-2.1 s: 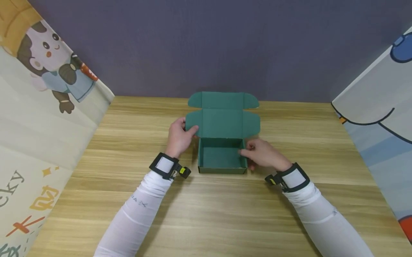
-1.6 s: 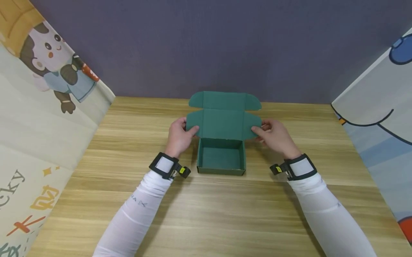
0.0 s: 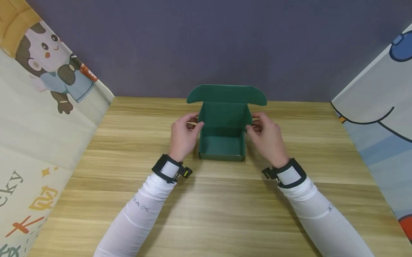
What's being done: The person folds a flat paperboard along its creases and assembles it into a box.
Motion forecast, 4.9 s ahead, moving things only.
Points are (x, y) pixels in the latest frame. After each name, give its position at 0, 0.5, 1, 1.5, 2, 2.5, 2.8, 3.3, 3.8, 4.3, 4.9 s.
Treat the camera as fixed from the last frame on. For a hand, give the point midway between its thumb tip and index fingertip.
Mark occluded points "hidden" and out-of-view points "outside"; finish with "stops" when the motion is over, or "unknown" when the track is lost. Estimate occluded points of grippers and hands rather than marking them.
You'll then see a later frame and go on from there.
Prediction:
green paperboard box: (223, 128) (226, 122) (224, 127) (222, 134) (221, 136) (223, 136) (225, 133) (224, 136) (225, 137) (225, 137) (225, 140)
left hand: (203, 118) (206, 116) (206, 122) (204, 129) (198, 131) (195, 122) (193, 114) (204, 120) (204, 123) (206, 129) (207, 133)
right hand: (252, 121) (250, 118) (248, 126) (246, 133) (248, 136) (255, 129) (259, 120) (254, 121) (250, 126) (250, 130) (247, 135)

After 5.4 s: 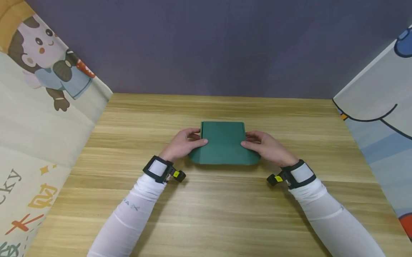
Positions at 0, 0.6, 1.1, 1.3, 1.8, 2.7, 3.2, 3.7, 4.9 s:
green paperboard box: (223, 142) (223, 142) (223, 142) (225, 137) (226, 135) (226, 124) (227, 124) (222, 135) (224, 135)
left hand: (205, 135) (205, 136) (205, 136) (206, 134) (207, 132) (204, 119) (203, 115) (198, 124) (201, 126)
right hand: (246, 139) (245, 139) (245, 139) (247, 134) (249, 133) (254, 116) (253, 113) (248, 120) (257, 123)

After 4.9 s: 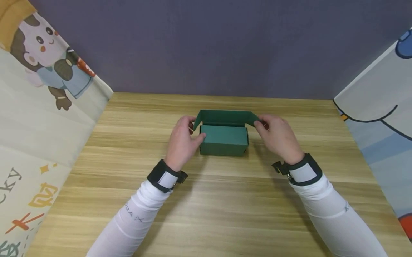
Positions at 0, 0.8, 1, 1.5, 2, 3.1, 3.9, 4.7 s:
green paperboard box: (224, 136) (224, 136) (223, 139) (217, 149) stops
left hand: (202, 127) (203, 123) (203, 124) (200, 134) (199, 138) (198, 141) stops
right hand: (257, 123) (253, 120) (252, 124) (247, 138) (246, 141) (244, 144) stops

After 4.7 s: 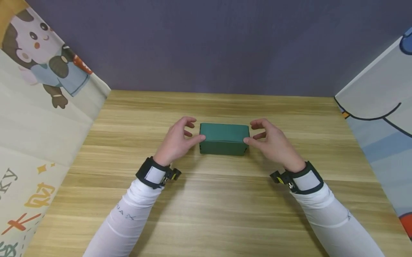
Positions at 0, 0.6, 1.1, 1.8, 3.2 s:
green paperboard box: (224, 138) (225, 139) (225, 125) (223, 131) hidden

